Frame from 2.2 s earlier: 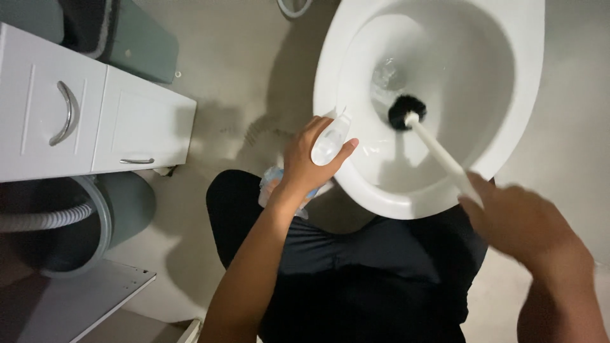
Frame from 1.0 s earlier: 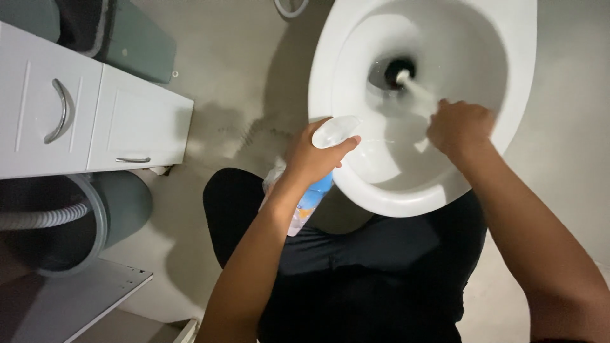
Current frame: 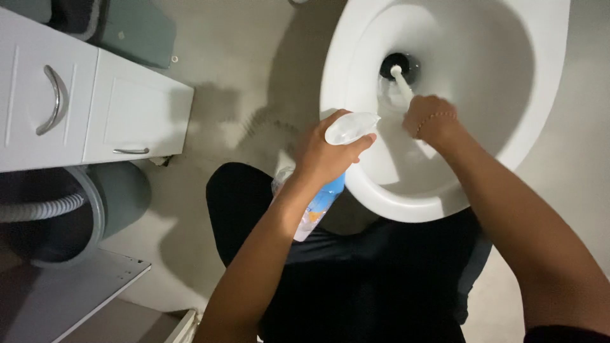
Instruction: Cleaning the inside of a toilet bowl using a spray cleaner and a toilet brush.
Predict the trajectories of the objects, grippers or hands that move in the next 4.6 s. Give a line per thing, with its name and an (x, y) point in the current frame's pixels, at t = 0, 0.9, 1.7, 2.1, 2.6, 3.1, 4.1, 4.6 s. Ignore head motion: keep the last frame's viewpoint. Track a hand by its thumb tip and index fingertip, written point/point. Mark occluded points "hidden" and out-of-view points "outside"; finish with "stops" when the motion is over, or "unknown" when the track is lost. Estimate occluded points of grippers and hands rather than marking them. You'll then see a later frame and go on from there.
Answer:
white toilet brush with black bristles: (404, 88) (410, 88) (419, 78) (406, 82) (432, 112) (405, 87) (435, 53) (450, 170)
right hand: (414, 115)/(422, 122) (420, 118)/(427, 122) (446, 113)/(450, 99) (418, 112)/(427, 113) (474, 137)/(474, 121) (410, 123)/(418, 114) (448, 117)/(455, 86) (511, 211)/(486, 186)

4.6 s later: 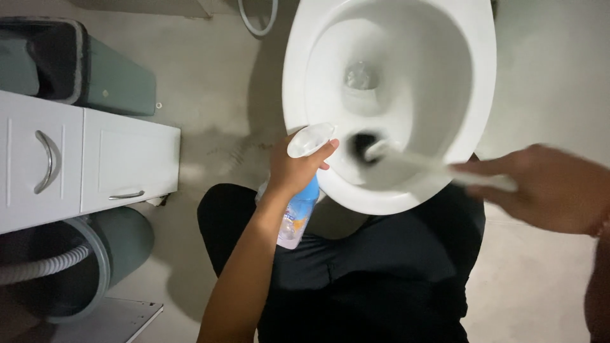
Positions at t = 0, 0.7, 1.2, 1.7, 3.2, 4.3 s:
white toilet brush with black bristles: (416, 163) (406, 66) (417, 127) (377, 106) (388, 73) (386, 114)
right hand: (476, 191)/(451, 171) (439, 95)/(438, 75) (461, 149)/(452, 135) (394, 129)/(393, 119) (410, 77)/(416, 79) (428, 141)/(408, 119)

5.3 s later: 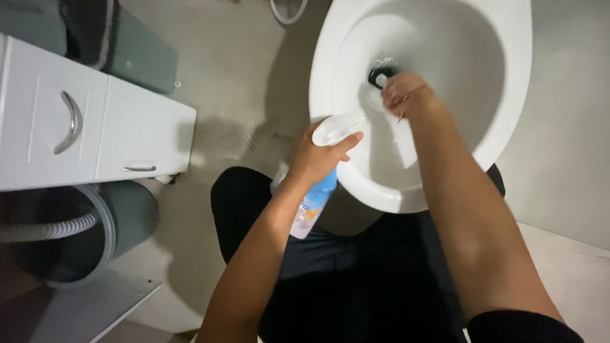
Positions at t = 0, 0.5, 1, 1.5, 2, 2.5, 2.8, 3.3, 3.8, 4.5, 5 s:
white toilet brush with black bristles: (383, 84) (410, 108) (434, 191) (423, 60) (462, 167) (401, 106) (387, 125) (390, 112) (398, 107) (398, 84) (406, 101)
right hand: (392, 81)/(387, 85) (433, 134)/(432, 116) (504, 239)/(465, 195) (445, 116)/(450, 88) (522, 198)/(505, 170) (427, 143)/(425, 122) (425, 165)/(419, 141) (426, 158)/(418, 132) (412, 140)/(415, 123) (410, 119)/(414, 102) (429, 136)/(425, 115)

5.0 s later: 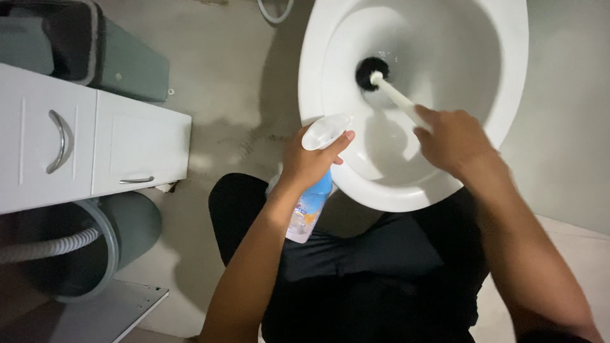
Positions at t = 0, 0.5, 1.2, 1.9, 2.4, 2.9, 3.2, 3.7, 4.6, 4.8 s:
white toilet brush with black bristles: (397, 98) (393, 100) (389, 96) (447, 148) (391, 101) (407, 83) (397, 92) (392, 82) (404, 79) (389, 95)
right hand: (422, 133)/(418, 111) (422, 124)/(416, 109) (406, 127)/(406, 109) (502, 198)/(499, 169) (433, 134)/(430, 106) (429, 107)/(426, 98) (414, 110)/(417, 100) (406, 104)/(401, 100) (425, 107)/(424, 94) (413, 142)/(413, 110)

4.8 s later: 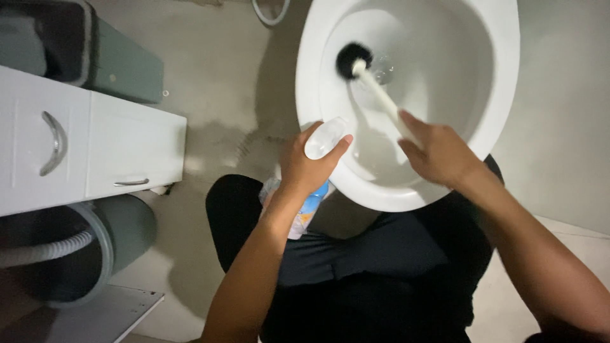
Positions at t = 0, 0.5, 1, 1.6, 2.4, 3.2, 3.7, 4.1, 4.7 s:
white toilet brush with black bristles: (382, 97) (386, 102) (394, 79) (399, 97) (385, 93) (417, 79) (479, 114) (419, 147) (467, 98)
right hand: (407, 144)/(406, 112) (408, 138)/(405, 116) (417, 81)/(410, 85) (425, 132)/(418, 109) (408, 146)/(410, 114) (444, 114)/(445, 95) (518, 161)/(531, 145) (482, 153)/(460, 144) (508, 128)/(513, 121)

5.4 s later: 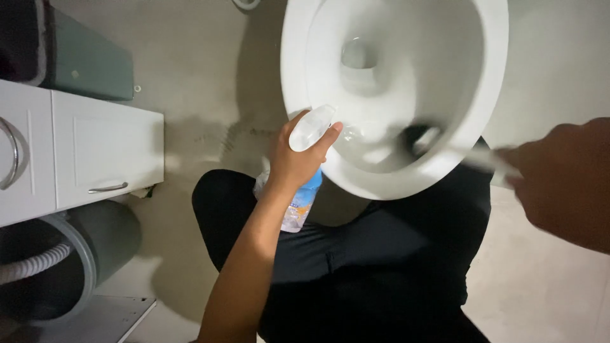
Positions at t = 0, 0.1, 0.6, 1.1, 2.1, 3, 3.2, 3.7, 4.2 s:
white toilet brush with black bristles: (467, 155) (448, 159) (409, 27) (447, 173) (484, 83) (359, 92) (362, 85) (373, 73) (379, 81)
left hand: (338, 129)/(331, 127) (337, 129)/(331, 126) (337, 127)/(330, 122) (337, 126)/(329, 126) (331, 127)/(322, 118) (332, 125)/(324, 119) (331, 126)/(323, 123) (334, 124)/(327, 131) (337, 125)/(328, 131)
right hand: (510, 172)/(502, 158) (505, 165)/(484, 149) (450, 71)/(450, 47) (511, 185)/(486, 166) (530, 127)/(533, 116) (405, 136)/(395, 103) (406, 122)/(398, 99) (397, 109)/(395, 92) (402, 101)/(399, 91)

